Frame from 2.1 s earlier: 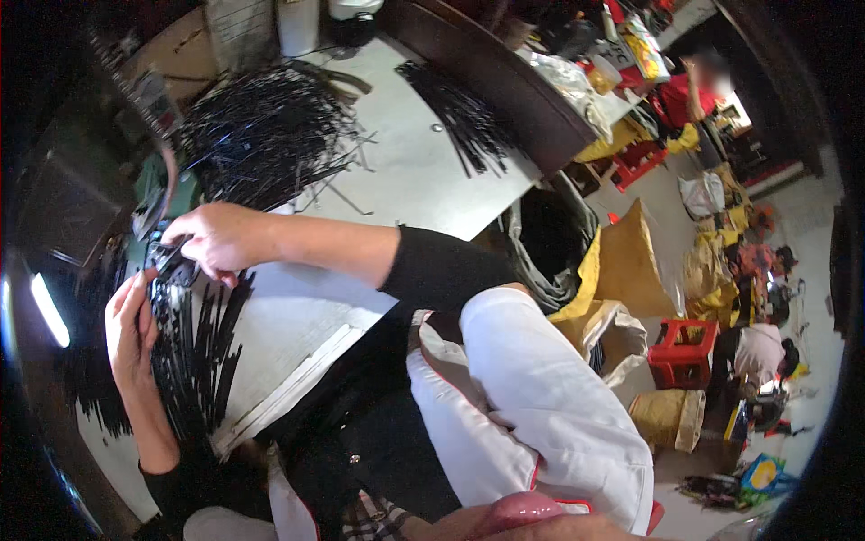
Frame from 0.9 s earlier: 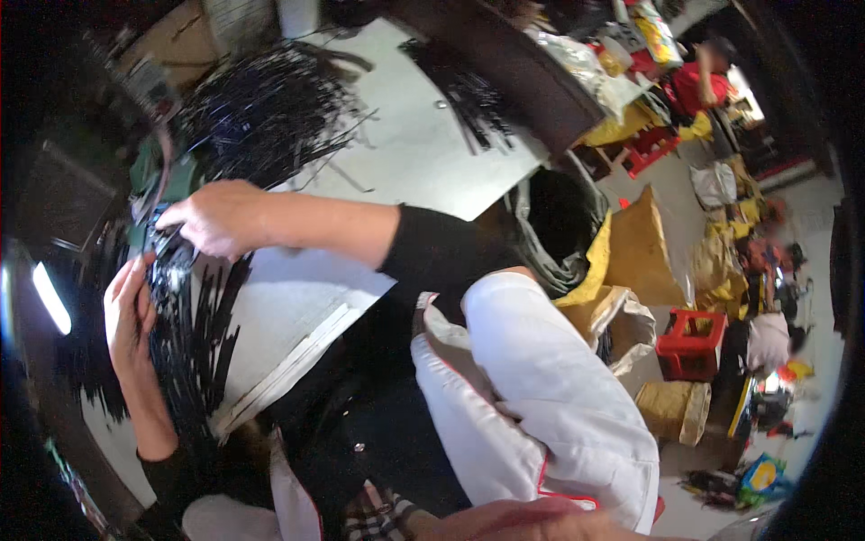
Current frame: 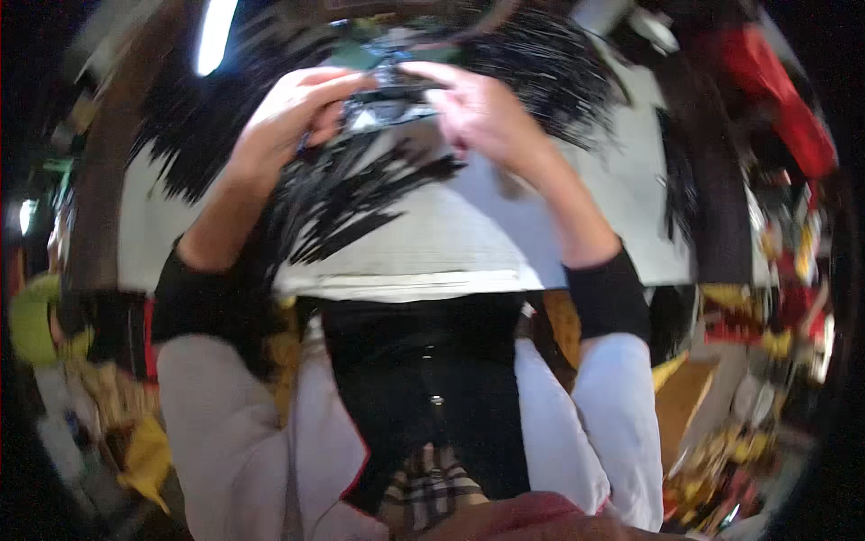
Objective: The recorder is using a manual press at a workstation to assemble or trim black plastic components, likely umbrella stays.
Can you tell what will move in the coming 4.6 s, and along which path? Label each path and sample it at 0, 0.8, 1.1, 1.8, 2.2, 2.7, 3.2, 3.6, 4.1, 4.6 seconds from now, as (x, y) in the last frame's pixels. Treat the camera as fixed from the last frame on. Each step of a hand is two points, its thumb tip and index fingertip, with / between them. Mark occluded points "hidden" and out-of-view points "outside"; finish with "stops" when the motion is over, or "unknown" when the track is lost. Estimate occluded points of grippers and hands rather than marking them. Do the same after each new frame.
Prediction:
short black umbrella strut: (365, 87) (369, 75) (368, 73) (383, 120) (386, 117) (426, 117) (465, 115) (469, 123) (468, 129) (464, 133)
left hand: (362, 83)/(373, 91) (368, 79)/(382, 87) (367, 77)/(380, 88) (375, 114)/(382, 143) (373, 114)/(376, 144) (412, 127)/(423, 145) (261, 120)/(265, 124) (285, 132)/(281, 124) (285, 130)/(285, 126) (292, 141)/(294, 140)
right hand: (434, 99)/(409, 77) (444, 92)/(420, 75) (443, 92)/(419, 76) (470, 67)/(449, 75) (468, 67)/(447, 74) (458, 78)/(446, 84) (480, 63)/(464, 63) (476, 67)/(460, 66) (472, 68)/(454, 68) (465, 70)/(450, 72)

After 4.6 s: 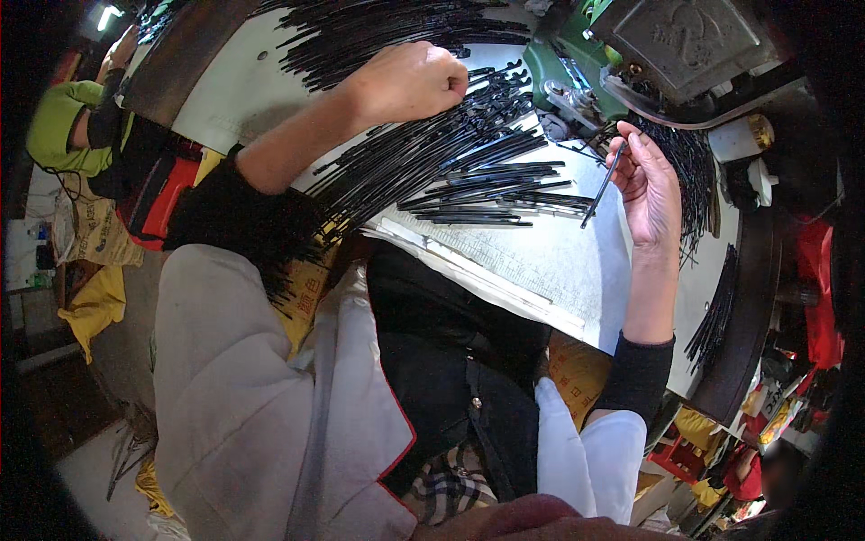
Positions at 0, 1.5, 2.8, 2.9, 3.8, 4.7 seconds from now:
short black umbrella strut: (604, 183) (583, 222) (589, 205) (593, 207) (553, 164) (587, 94)
long black jointed umbrella rib: hidden (464, 100) (513, 114) (515, 116) (529, 138) (569, 87)
left hand: (455, 92)/(452, 91) (524, 96)/(520, 89) (568, 102)/(563, 90) (569, 99)/(563, 92) (577, 132)/(563, 132) (562, 75)/(541, 90)
right hand: (637, 136)/(620, 126) (570, 153)/(552, 142) (582, 139)/(565, 129) (581, 139)/(567, 128) (561, 165)/(537, 173) (641, 127)/(627, 123)

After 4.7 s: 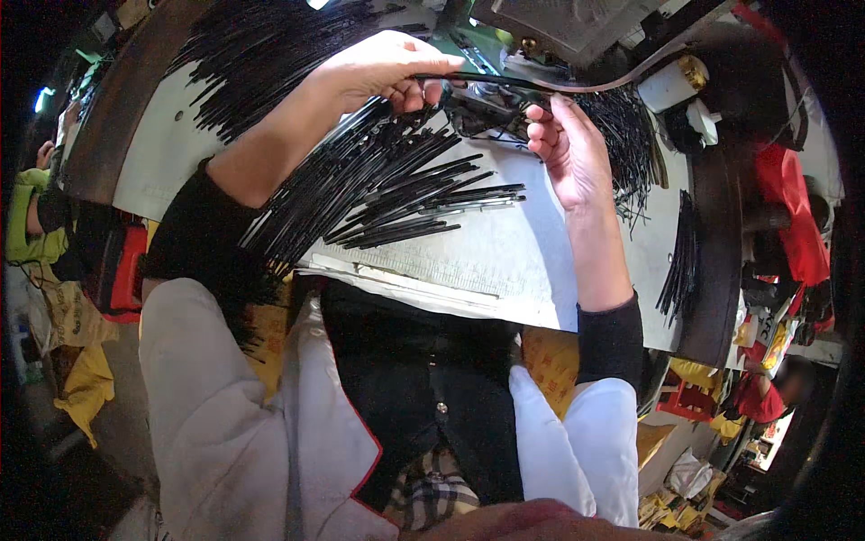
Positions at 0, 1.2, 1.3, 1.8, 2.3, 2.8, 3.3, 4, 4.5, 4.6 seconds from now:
short black umbrella strut: (493, 80) (492, 73) (492, 72) (498, 75) (515, 168) (506, 175) (501, 174) stops
long black jointed umbrella rib: (473, 77) (481, 71) (481, 69) (484, 71) (501, 150) (500, 164) (498, 164) stops
left hand: (462, 68)/(444, 88) (464, 59)/(448, 69) (464, 59)/(448, 69) (463, 57)/(452, 69) (460, 99)/(443, 109) (382, 119)/(372, 113) (376, 109)/(371, 99) (342, 146)/(334, 139) (352, 152)/(343, 144) (361, 142)/(350, 142)
right hand: (557, 99)/(542, 98) (557, 91)/(544, 91) (557, 91)/(544, 91) (565, 96)/(550, 92) (499, 145)/(498, 135) (492, 155)/(483, 139) (493, 156)/(483, 141) stops

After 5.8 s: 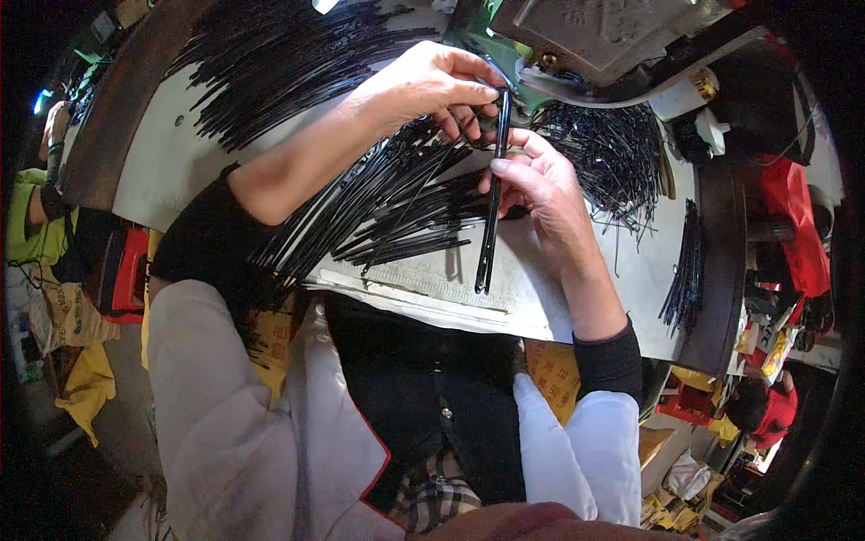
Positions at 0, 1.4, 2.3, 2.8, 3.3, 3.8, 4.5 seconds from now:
short black umbrella strut: (495, 193) (523, 190) (522, 208) (560, 207) hidden hidden hidden
long black jointed umbrella rib: (496, 183) (521, 180) (504, 182) (554, 194) hidden hidden hidden
thin black umbrella rod: (439, 165) (437, 189) (440, 183) hidden hidden hidden hidden
left hand: (496, 95)/(501, 90) (511, 98)/(495, 114) (505, 95)/(490, 120) (498, 110)/(477, 127) (447, 155)/(438, 151) (464, 163)/(454, 157) (473, 154)/(465, 147)
right hand: (500, 160)/(489, 141) (520, 136)/(509, 133) (514, 123)/(502, 121) (556, 154)/(534, 150) (676, 208)/(692, 188) (591, 147)/(594, 149) (592, 184)/(591, 179)

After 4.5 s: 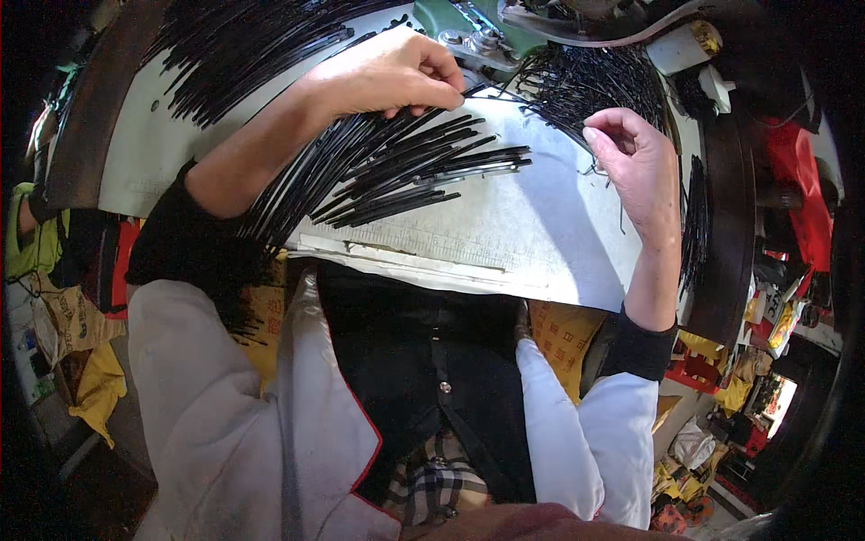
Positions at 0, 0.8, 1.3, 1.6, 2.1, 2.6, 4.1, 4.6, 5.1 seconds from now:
thin hooked black wire: (592, 151) (516, 118) (517, 115) (517, 116) (523, 103) (523, 101) (507, 61) stops
short black umbrella strut: hidden hidden hidden hidden (496, 105) (478, 99) (454, 43) stops
left hand: (458, 103)/(451, 98) (461, 97)/(456, 99) (466, 86)/(464, 87) (464, 114)/(476, 99) (468, 128)/(492, 128) (457, 107)/(454, 93) (461, 41)/(461, 60) stops
right hand: (592, 133)/(591, 128) (526, 116)/(524, 112) (520, 105)/(518, 101) (522, 103)/(518, 99) (518, 108)/(511, 102) (524, 98)/(515, 94) (512, 63)/(491, 68) stops

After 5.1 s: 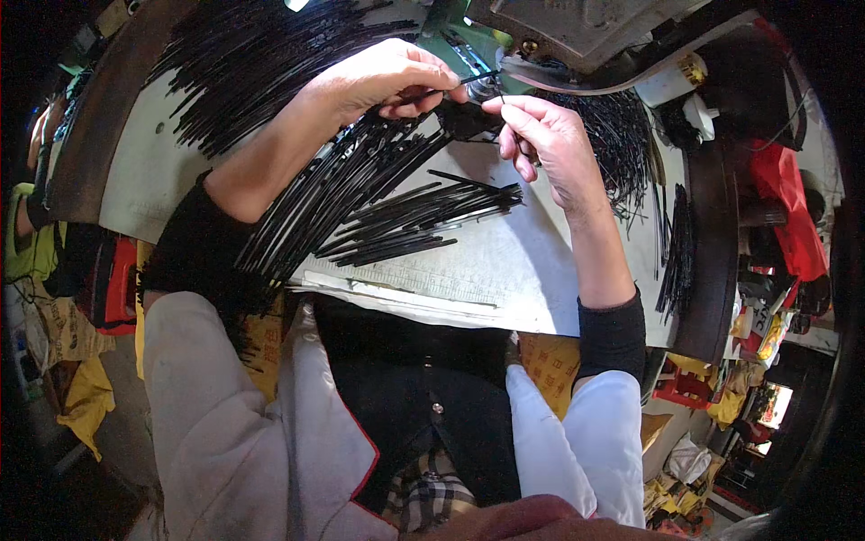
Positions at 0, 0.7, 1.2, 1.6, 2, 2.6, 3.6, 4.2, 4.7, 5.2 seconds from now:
thin hooked black wire: (503, 103) (539, 111) (518, 129) hidden hidden hidden hidden hidden hidden hidden
short black umbrella strut: (454, 85) (497, 112) (507, 143) (538, 157) (501, 197) (510, 193) (451, 155) (476, 116) (481, 72) (491, 74)
long black jointed umbrella rib: hidden hidden hidden hidden (370, 128) (402, 126) (413, 129) (443, 124) (468, 71) (478, 72)
left hand: (460, 83)/(456, 100) (479, 98)/(483, 114) (462, 133)/(450, 143) (342, 95)/(337, 90) (409, 99)/(405, 88) (450, 98)/(444, 86) (470, 103)/(463, 112) (460, 130)/(446, 140) (460, 67)/(451, 88) (464, 67)/(455, 86)
right hand: (508, 109)/(487, 109) (562, 104)/(553, 94) (549, 105)/(531, 101) (549, 102)/(530, 102) (475, 143)/(460, 126) (484, 132)/(470, 115) (456, 165)/(431, 171) (515, 115)/(492, 110) (554, 97)/(538, 90) (557, 97)/(539, 92)

